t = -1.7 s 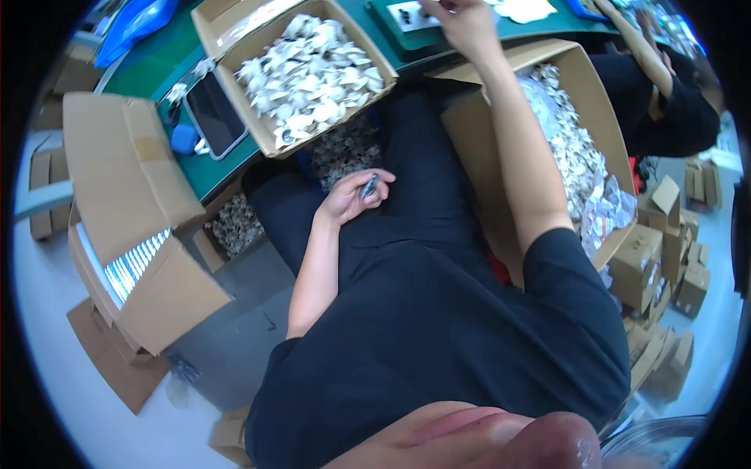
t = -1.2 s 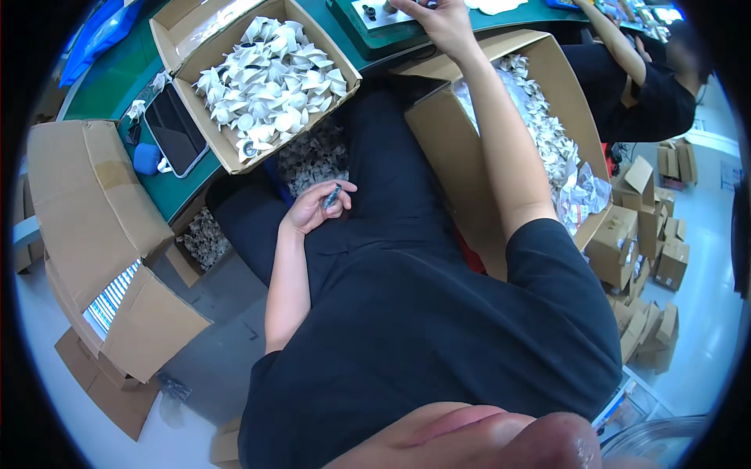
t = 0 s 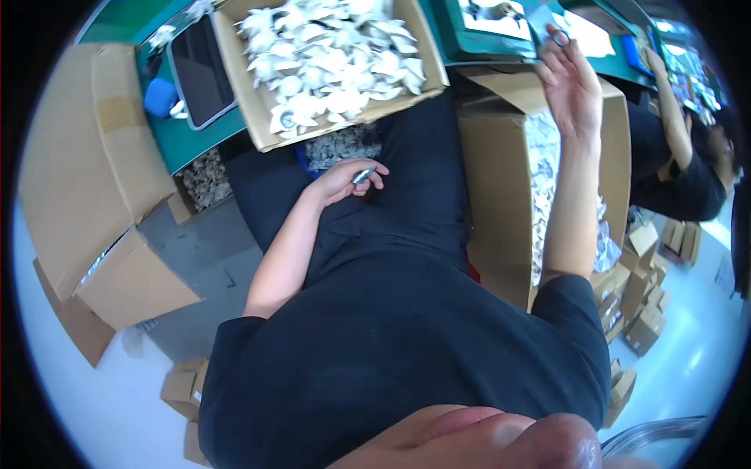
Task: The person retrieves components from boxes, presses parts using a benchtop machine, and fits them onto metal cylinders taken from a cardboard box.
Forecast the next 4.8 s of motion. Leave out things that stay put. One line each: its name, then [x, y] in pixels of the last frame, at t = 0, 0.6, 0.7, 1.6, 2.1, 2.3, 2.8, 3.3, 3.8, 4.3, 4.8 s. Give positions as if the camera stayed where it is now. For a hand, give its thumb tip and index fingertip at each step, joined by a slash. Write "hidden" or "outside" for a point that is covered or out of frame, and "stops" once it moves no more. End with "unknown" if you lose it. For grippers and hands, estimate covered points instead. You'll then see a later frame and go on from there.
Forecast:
stack of metal cylinders: [363, 176] [360, 176] [360, 174] [351, 170] [347, 162] [346, 161] [352, 161] [352, 161] [349, 158] [364, 156] [378, 176]
short metal cylinder: [561, 39] [512, 6] [510, 3] hidden hidden hidden [510, 9] hidden hidden hidden hidden
white plastic impeller: hidden hidden hidden hidden hidden [542, 195] [544, 21] [516, 9] [505, 3] [528, 10] [264, 76]
left hand: [373, 162]/[385, 172] [370, 162]/[382, 170] [369, 161]/[381, 170] [361, 157]/[372, 164] [353, 146]/[363, 152] [353, 145]/[363, 152] [355, 146]/[366, 152] [357, 144]/[368, 150] [354, 143]/[364, 148] [367, 145]/[374, 139] [370, 165]/[394, 138]
right hand: [569, 40]/[548, 32] [515, 10]/[516, 9] [509, 8]/[514, 5] [601, 95]/[598, 91] [541, 203]/[548, 193] [535, 202]/[547, 196] [566, 25]/[557, 9] [528, 5]/[516, 3] [538, 2]/[543, 0] [512, 19]/[524, 5] [406, 188]/[393, 162]

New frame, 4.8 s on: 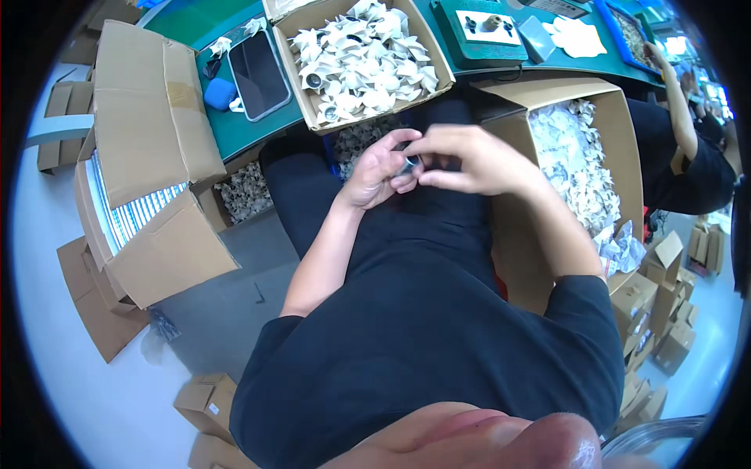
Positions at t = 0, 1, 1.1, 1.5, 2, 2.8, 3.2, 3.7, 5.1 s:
stack of metal cylinders: [405, 166] [405, 183] [403, 185] [400, 184] [393, 183] [398, 176] [389, 176] [393, 174] [378, 169]
white plastic impeller: hidden hidden hidden hidden [552, 187] [528, 83] [499, 17] [492, 17] hidden
left hand: [398, 154]/[417, 135] [406, 174]/[415, 162] [407, 176]/[416, 166] [403, 175]/[410, 172] [397, 174]/[403, 170] [403, 172]/[407, 169] [392, 167]/[398, 165] [397, 166]/[401, 164] [373, 155]/[385, 140]
right hand: [428, 166]/[416, 144] [509, 42]/[519, 44] [543, 75]/[549, 77] [532, 220]/[538, 216] [541, 181]/[544, 181] [519, 28]/[526, 27] [499, 22]/[507, 8] [495, 25]/[497, 14] [414, 153]/[398, 136]

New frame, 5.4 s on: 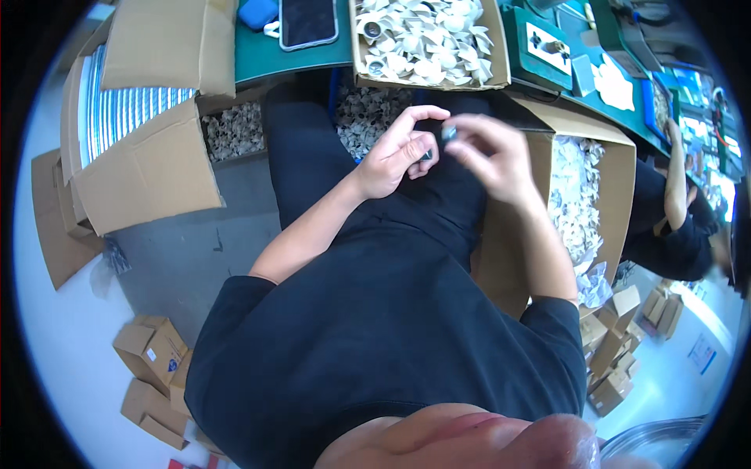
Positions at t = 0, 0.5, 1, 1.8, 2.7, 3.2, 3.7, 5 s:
stack of metal cylinders: [425, 154] hidden hidden hidden hidden hidden hidden [402, 166]
white plastic impeller: hidden hidden hidden [589, 90] [562, 57] [552, 44] [527, 47] hidden
left hand: [430, 134]/[446, 119] [387, 150]/[391, 152] [387, 146]/[392, 149] [392, 147]/[393, 150] [393, 146]/[394, 149] [390, 143]/[392, 147] [397, 148]/[401, 151] [409, 160]/[418, 157]
right hand: [453, 146]/[453, 124] [566, 57]/[567, 62] [603, 136]/[600, 134] [605, 92]/[603, 78] [572, 46]/[563, 49] [576, 52]/[568, 54] [523, 52]/[545, 33] [585, 85]/[594, 80]

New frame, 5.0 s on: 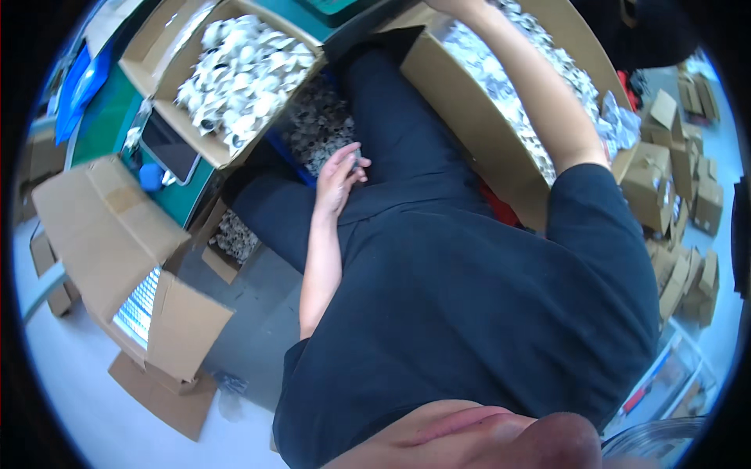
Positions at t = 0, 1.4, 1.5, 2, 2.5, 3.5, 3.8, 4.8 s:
stack of metal cylinders: [353, 164] [344, 154] [349, 149] [349, 153] [353, 156] [350, 155] [349, 155] [347, 146]
left hand: [352, 156]/[361, 144] [338, 147]/[347, 139] [342, 143]/[351, 135] [342, 148]/[348, 140] [346, 145]/[352, 146] [348, 143]/[351, 124] [356, 154]/[359, 142] [354, 142]/[357, 135]
right hand: outside outside outside outside outside outside outside [536, 96]/[531, 84]

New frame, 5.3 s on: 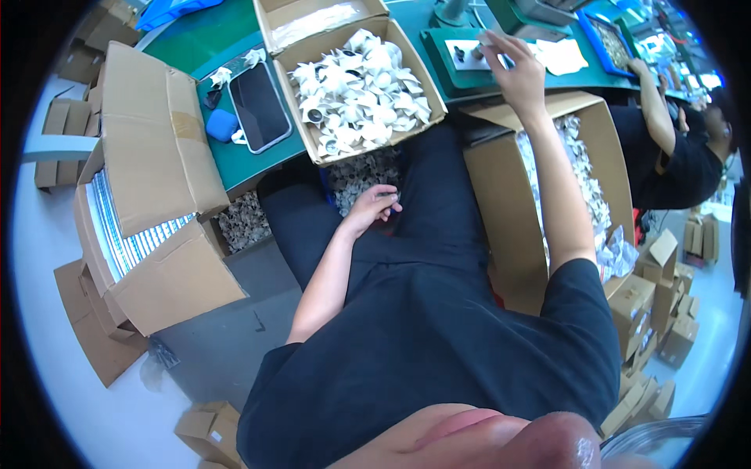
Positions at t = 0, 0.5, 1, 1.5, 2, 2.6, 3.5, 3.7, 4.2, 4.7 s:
white plastic impeller: [487, 42] [485, 43] [485, 46] [462, 56] hidden hidden hidden hidden hidden hidden
white plastic impeller: hidden hidden hidden hidden hidden hidden hidden hidden [565, 187] [486, 39]
left hand: [393, 195]/[395, 189] [394, 191]/[394, 184] [395, 192]/[394, 187] [400, 198]/[397, 192] [405, 186]/[422, 157] [521, 380]/[501, 368] [513, 344]/[498, 330] [523, 362]/[510, 350] [361, 229]/[362, 232] [300, 238]/[311, 236]
right hand: [489, 46]/[493, 32] [487, 54]/[483, 37] [496, 34]/[496, 32] [466, 60]/[474, 35] [420, 198]/[408, 182] [488, 42]/[491, 36] [529, 234]/[535, 230] [524, 224]/[532, 224] [567, 188]/[569, 183] [484, 47]/[490, 36]

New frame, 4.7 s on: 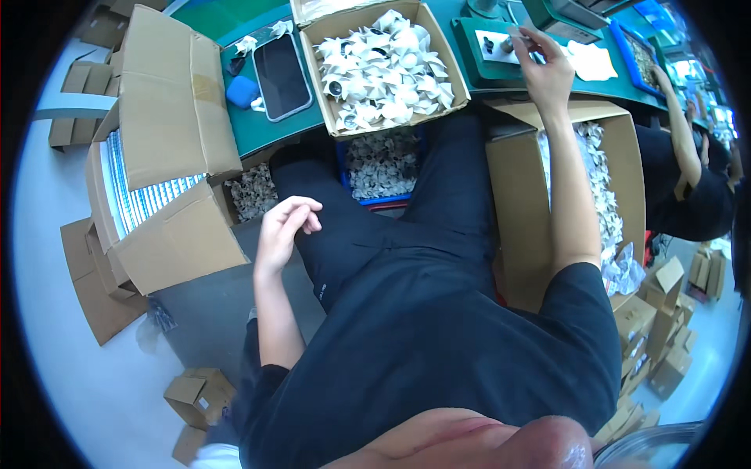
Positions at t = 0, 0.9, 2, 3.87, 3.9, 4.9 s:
left hand: [309, 211]/[320, 210] [306, 189]/[314, 188] [320, 190]/[326, 190] [118, 121]/[112, 131] [120, 117]/[114, 127] [120, 129]/[115, 141]
right hand: [515, 42]/[522, 32] [514, 48]/[516, 30] [517, 38]/[514, 20] [535, 95]/[530, 94] stops

